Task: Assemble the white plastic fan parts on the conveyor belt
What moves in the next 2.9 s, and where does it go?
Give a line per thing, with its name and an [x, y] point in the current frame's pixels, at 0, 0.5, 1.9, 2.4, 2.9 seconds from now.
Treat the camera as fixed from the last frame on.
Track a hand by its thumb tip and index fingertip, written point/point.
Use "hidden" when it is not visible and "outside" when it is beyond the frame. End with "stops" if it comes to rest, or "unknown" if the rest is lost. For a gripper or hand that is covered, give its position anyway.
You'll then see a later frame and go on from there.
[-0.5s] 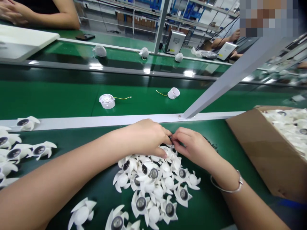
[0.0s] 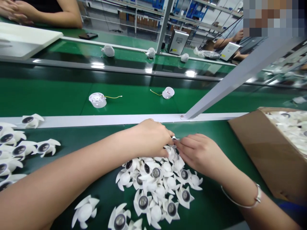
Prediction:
white round motor housing with yellow wire: [168, 93] [157, 93] [193, 127] [205, 82] [205, 82]
left hand: [169, 155]/[172, 148] [169, 158]/[173, 142] [174, 162]/[180, 127] [176, 156]/[182, 114] unknown
right hand: [180, 147]/[177, 149] [162, 99]/[152, 88] [178, 141]/[176, 134] [195, 122]/[196, 109] [194, 130]/[188, 128]

